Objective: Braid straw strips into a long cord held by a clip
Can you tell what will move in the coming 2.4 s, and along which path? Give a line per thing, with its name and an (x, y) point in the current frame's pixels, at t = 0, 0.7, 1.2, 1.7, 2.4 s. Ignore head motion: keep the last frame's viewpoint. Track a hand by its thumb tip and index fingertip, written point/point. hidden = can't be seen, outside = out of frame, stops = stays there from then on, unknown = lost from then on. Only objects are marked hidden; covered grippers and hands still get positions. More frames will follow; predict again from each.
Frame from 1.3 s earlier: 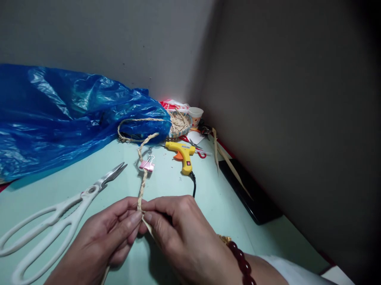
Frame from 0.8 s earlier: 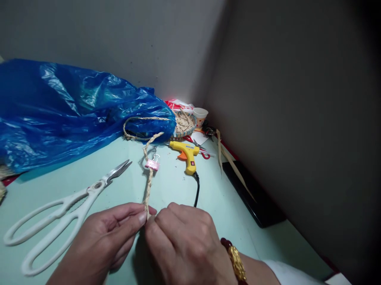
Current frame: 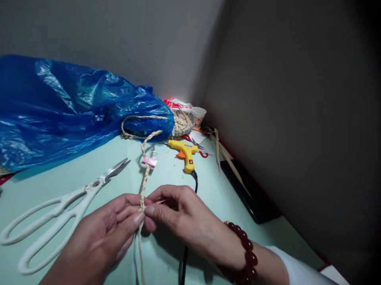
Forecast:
right hand: (147, 207)/(142, 218) (151, 210)/(148, 218) (146, 212)/(136, 224) (145, 208)/(138, 225) (157, 226)/(156, 233)

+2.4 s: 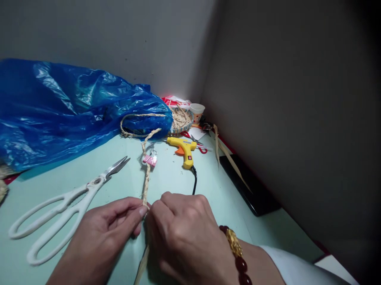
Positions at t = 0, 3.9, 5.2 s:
braided straw cord: (146, 182) (134, 148) (136, 153)
left hand: (151, 210)/(148, 212) (154, 165)/(149, 170) (153, 172)/(150, 173)
right hand: (156, 219)/(156, 225) (144, 145)/(151, 153) (146, 150)/(157, 155)

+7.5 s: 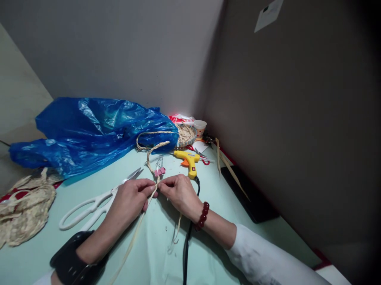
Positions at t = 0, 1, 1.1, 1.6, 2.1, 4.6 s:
left hand: (157, 186)/(158, 194) (156, 193)/(162, 199) (155, 200)/(165, 199) (157, 180)/(159, 181) (165, 183)/(163, 191) unknown
right hand: (161, 185)/(158, 197) (163, 186)/(167, 197) (163, 186)/(168, 196) (158, 184)/(155, 195) (162, 187)/(160, 197) unknown

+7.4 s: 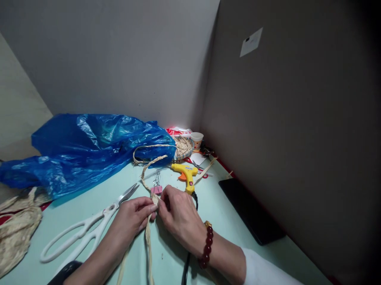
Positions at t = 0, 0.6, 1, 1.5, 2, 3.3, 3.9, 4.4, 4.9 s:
long flat straw strip: hidden (172, 257) (170, 259) (168, 261) (154, 255) (161, 238) (163, 258) (201, 244) (189, 240)
left hand: (163, 205)/(158, 211) (161, 207)/(154, 218) (159, 209)/(152, 218) (157, 208)/(153, 216) (154, 210)/(153, 216) (160, 210)/(153, 217) (160, 209)/(157, 209) (158, 201)/(154, 203) (159, 204)/(155, 203)
right hand: (163, 201)/(163, 204) (162, 206)/(161, 210) (161, 208)/(161, 212) (159, 209)/(160, 212) (154, 210)/(157, 213) (154, 207)/(151, 207) (157, 200)/(157, 202) (172, 188)/(173, 188) (163, 200)/(162, 199)

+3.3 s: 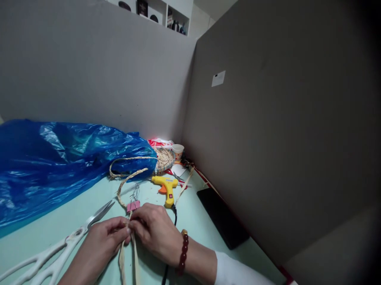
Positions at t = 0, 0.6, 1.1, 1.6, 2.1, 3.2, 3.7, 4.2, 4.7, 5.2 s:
long flat straw strip: (136, 261) (137, 284) (177, 259) (166, 257) (175, 275) (189, 250) (187, 224) (188, 228) (190, 235) (190, 232)
left hand: (136, 229)/(128, 238) (137, 228)/(133, 229) (135, 219)/(130, 221) (135, 222)/(132, 221) (135, 221)/(134, 220) (136, 223)/(133, 219) (136, 221)/(132, 218) (138, 224)/(132, 219) (138, 221)/(134, 218) (138, 220)/(134, 221)
right hand: (129, 226)/(126, 227) (134, 218)/(134, 220) (150, 203)/(152, 203) (140, 217)/(139, 217) (134, 226)/(132, 228) (120, 242)/(111, 242) (139, 220)/(137, 223) (140, 222)/(139, 224) (139, 223)/(136, 226) (138, 221)/(133, 226)

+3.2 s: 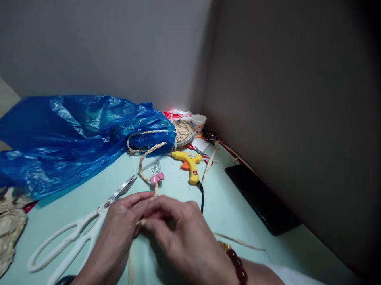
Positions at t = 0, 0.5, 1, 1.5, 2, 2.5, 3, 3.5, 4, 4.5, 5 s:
long flat straw strip: (229, 238) (221, 206) (222, 210) (226, 218) (225, 214) (236, 214) (239, 253) (139, 261) hidden hidden hidden
left hand: (161, 200)/(158, 195) (161, 198)/(157, 194) (163, 201)/(157, 195) (163, 197)/(159, 194) (164, 197)/(159, 197) (160, 194)/(158, 199) (160, 196)/(159, 197) (159, 196)/(159, 195) (158, 199)/(157, 206) (151, 202)/(154, 205) (152, 224)/(166, 215)
right hand: (146, 223)/(136, 224) (164, 198)/(163, 201) (165, 199)/(165, 201) (164, 200)/(162, 203) (164, 198)/(159, 202) (176, 196)/(176, 201) (153, 240)/(152, 237) (154, 195)/(154, 203) (161, 196)/(157, 209) (162, 199)/(154, 208) (159, 200)/(156, 210)

